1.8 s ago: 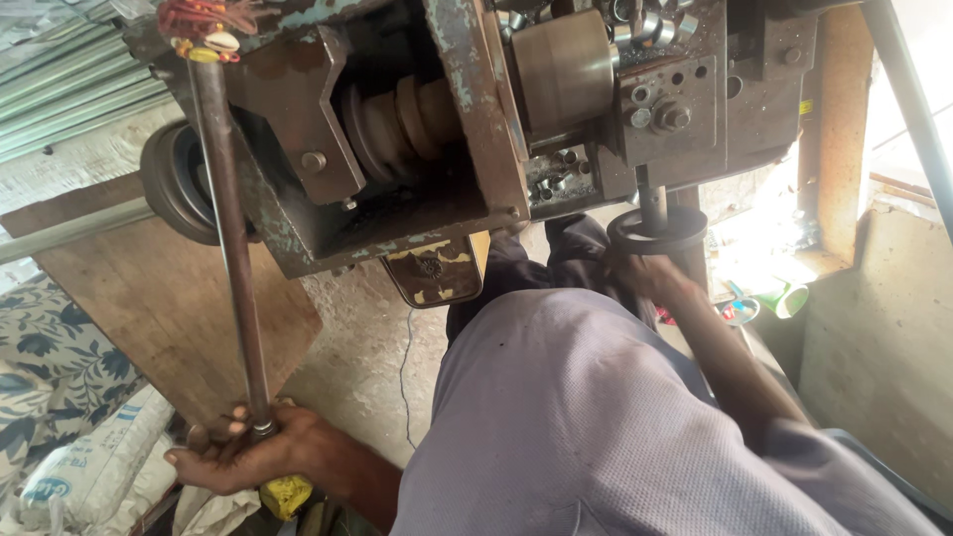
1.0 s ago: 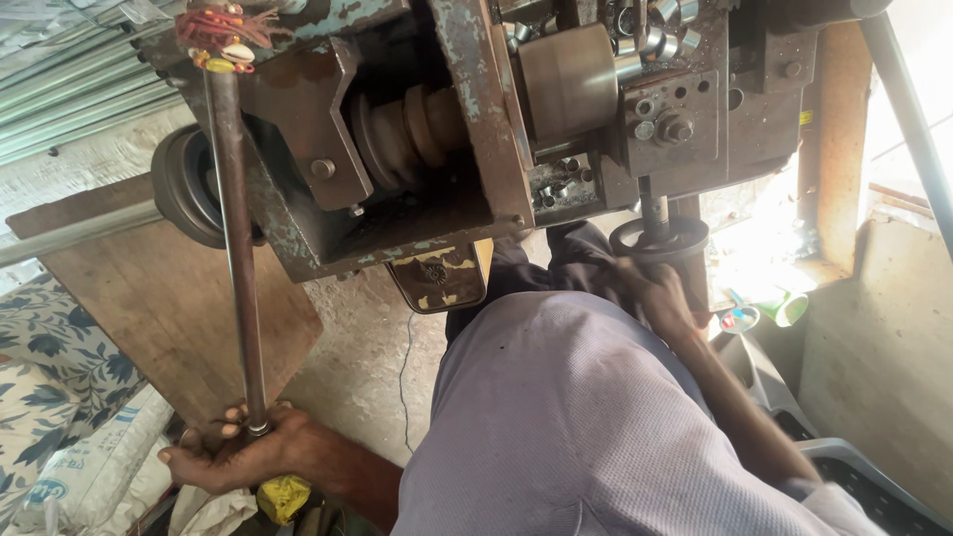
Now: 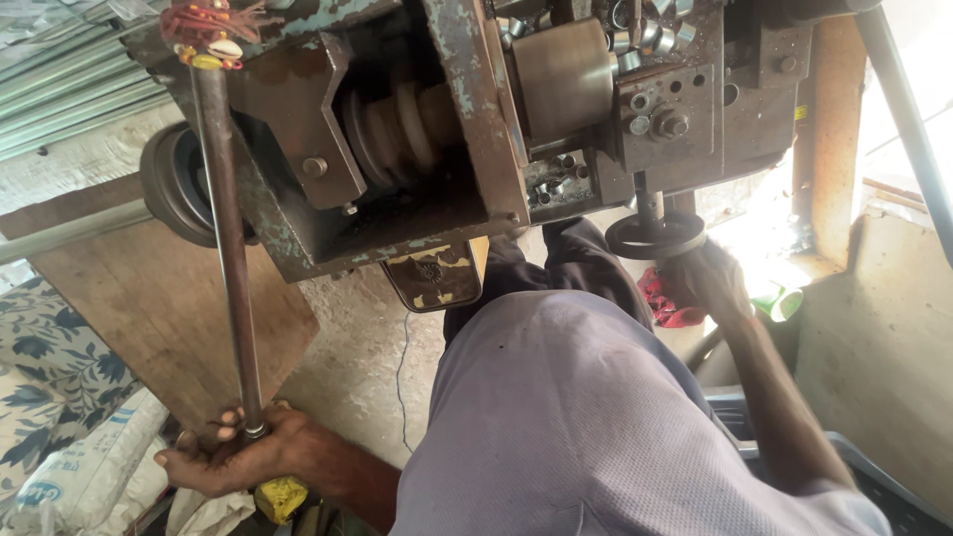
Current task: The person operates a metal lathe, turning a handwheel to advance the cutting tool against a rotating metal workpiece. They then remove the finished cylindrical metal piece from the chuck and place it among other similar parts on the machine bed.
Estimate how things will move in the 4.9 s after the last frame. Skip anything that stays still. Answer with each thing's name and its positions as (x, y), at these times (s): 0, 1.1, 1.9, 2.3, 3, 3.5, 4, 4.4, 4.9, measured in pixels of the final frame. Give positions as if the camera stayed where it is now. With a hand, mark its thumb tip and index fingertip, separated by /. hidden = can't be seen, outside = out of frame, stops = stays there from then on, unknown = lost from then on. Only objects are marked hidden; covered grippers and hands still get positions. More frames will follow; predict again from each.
right hand: (663, 256)/(667, 265) (668, 242)/(644, 272) (618, 246)/(612, 243) (611, 252)/(613, 245) (633, 234)/(632, 237) (701, 235)/(667, 245) (622, 234)/(625, 237) (643, 271)/(633, 252) (680, 251)/(669, 235)

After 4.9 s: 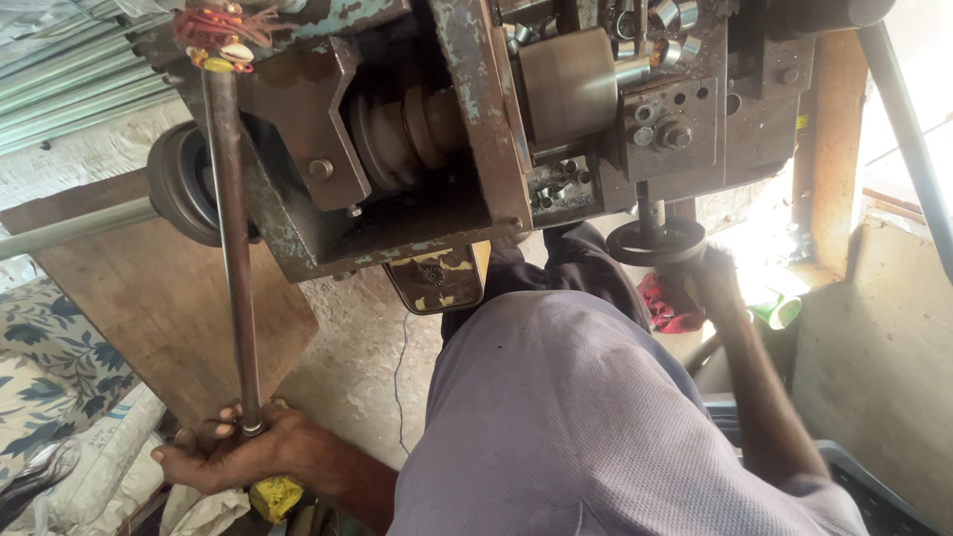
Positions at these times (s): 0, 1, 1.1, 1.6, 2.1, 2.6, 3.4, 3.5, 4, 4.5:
left hand: (152, 458)/(192, 438) (162, 459)/(189, 439) (156, 460)/(187, 439) (177, 463)/(212, 437) (150, 461)/(184, 439) (159, 462)/(190, 440) (161, 464)/(195, 441) (163, 464)/(196, 439) (153, 462)/(189, 440) (155, 456)/(188, 438)
right hand: (680, 255)/(669, 239) (618, 263)/(615, 265) (624, 239)/(618, 244) (650, 258)/(646, 239) (655, 244)/(646, 243) (703, 240)/(663, 252) (665, 284)/(656, 277) (612, 271)/(611, 259) (647, 265)/(652, 241) (685, 245)/(659, 271)

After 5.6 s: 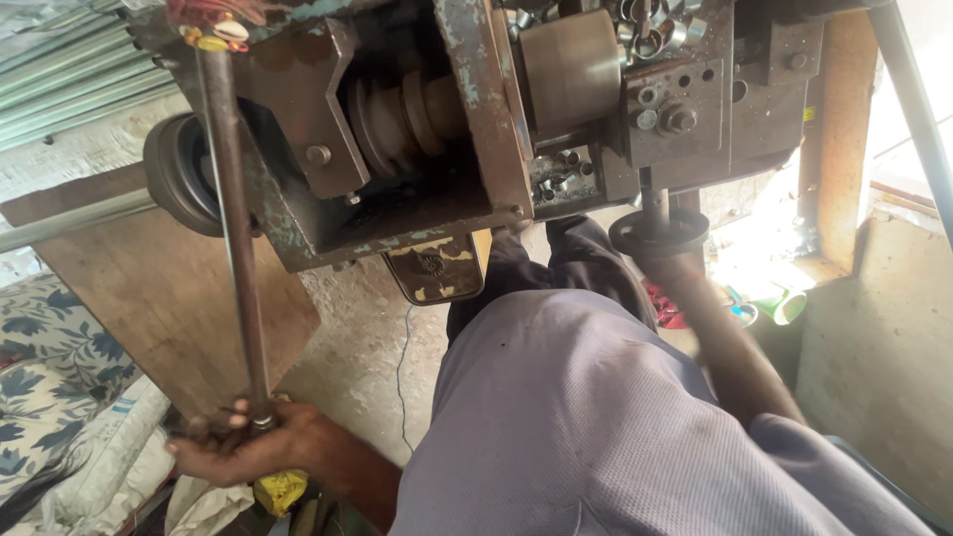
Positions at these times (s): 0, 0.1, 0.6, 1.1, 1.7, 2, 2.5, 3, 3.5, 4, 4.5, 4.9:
right hand: (628, 239)/(640, 223) (660, 243)/(647, 199) (657, 236)/(658, 220) (709, 229)/(670, 231) (663, 241)/(675, 221) (621, 252)/(623, 251) (648, 261)/(641, 258) (694, 233)/(656, 256) (682, 244)/(654, 250) (633, 280)/(634, 280) (626, 263)/(621, 266) (616, 252)/(616, 254)

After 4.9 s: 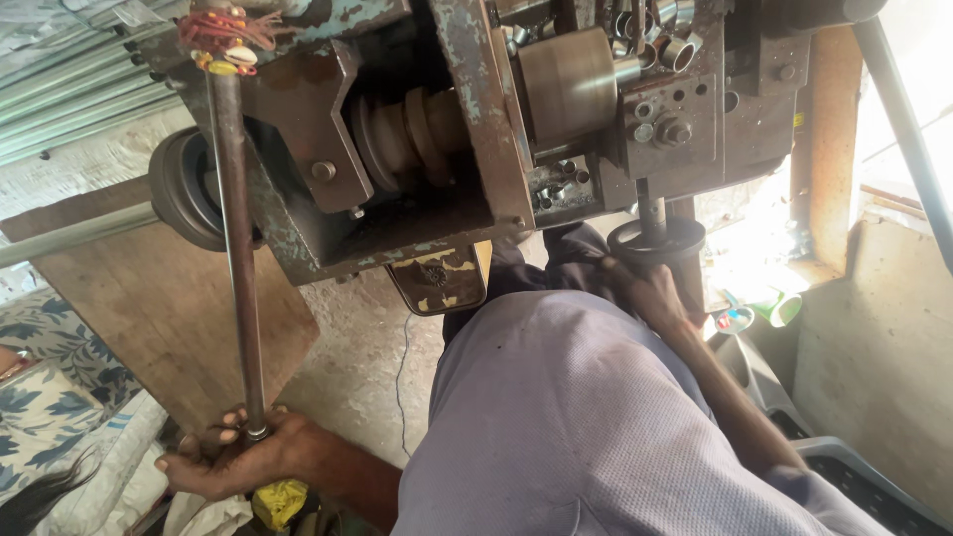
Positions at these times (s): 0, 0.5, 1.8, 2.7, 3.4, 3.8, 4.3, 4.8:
right hand: (615, 261)/(615, 263) (691, 239)/(667, 248) (605, 259)/(607, 246) (693, 238)/(678, 255) (653, 279)/(640, 273) (636, 252)/(636, 241) (615, 270)/(614, 261) (718, 233)/(670, 248)

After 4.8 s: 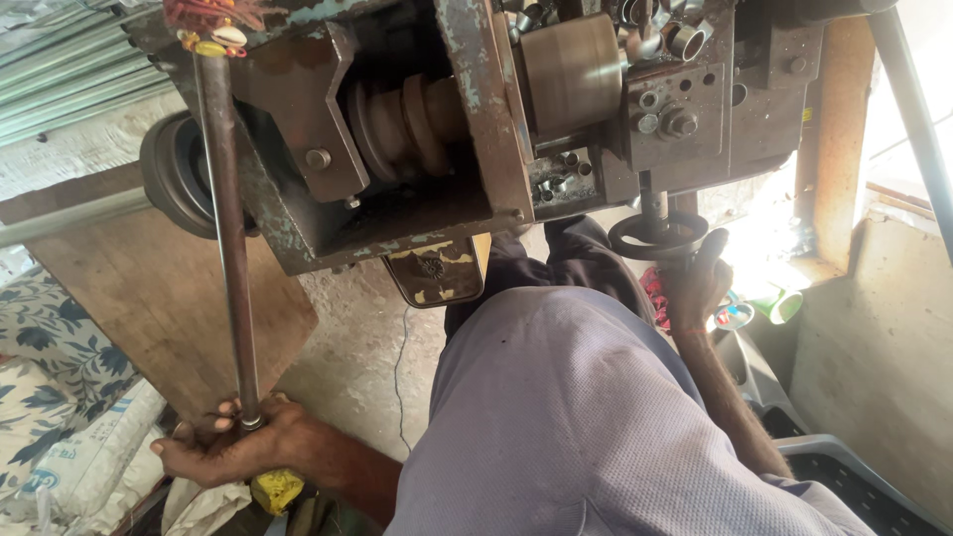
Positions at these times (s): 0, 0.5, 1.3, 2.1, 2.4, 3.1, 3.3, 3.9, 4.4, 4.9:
right hand: (723, 228)/(673, 243) (654, 245)/(656, 244) (667, 257)/(658, 253) (721, 227)/(669, 246) (618, 244)/(622, 253) (654, 243)/(649, 234) (621, 264)/(618, 255) (698, 227)/(661, 259) (686, 241)/(662, 246) (619, 266)/(621, 271)

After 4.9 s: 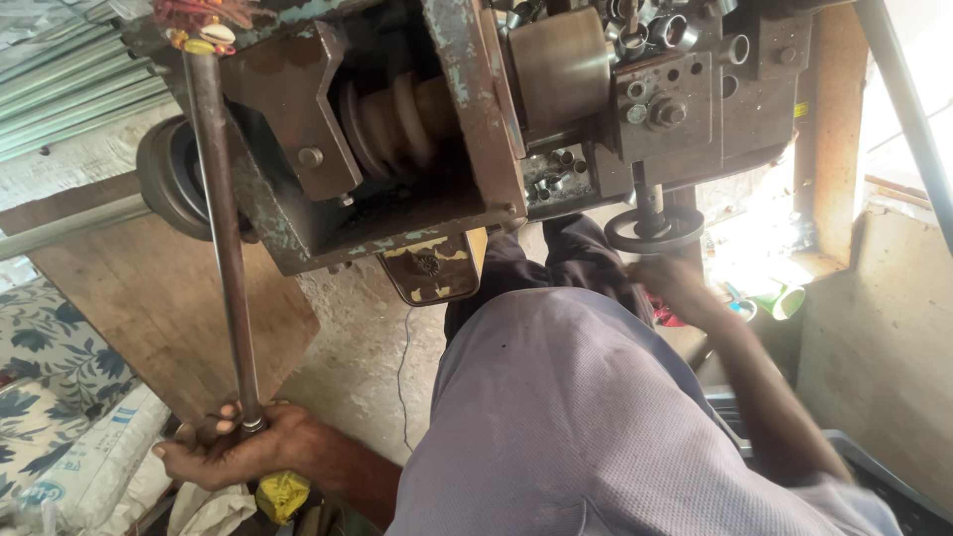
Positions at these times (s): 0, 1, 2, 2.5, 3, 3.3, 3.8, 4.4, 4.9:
long metal lathe lever: (226, 240) (231, 243) (227, 243) (234, 242) (227, 242) (228, 242) (232, 240) (233, 235) (249, 238)
left hand: (160, 453)/(190, 433) (156, 450)/(190, 432) (156, 456)/(188, 434) (150, 455)/(186, 435) (153, 448)/(182, 427) (151, 448)/(186, 430) (156, 451)/(186, 431) (165, 451)/(200, 427) (190, 450)/(223, 424)
right hand: (616, 267)/(618, 273) (668, 240)/(648, 270) (630, 272)/(622, 269) (622, 263)/(623, 256) (669, 241)/(640, 254) (709, 231)/(664, 239) (617, 225)/(614, 237) (642, 243)/(645, 235) (612, 254)/(627, 226)

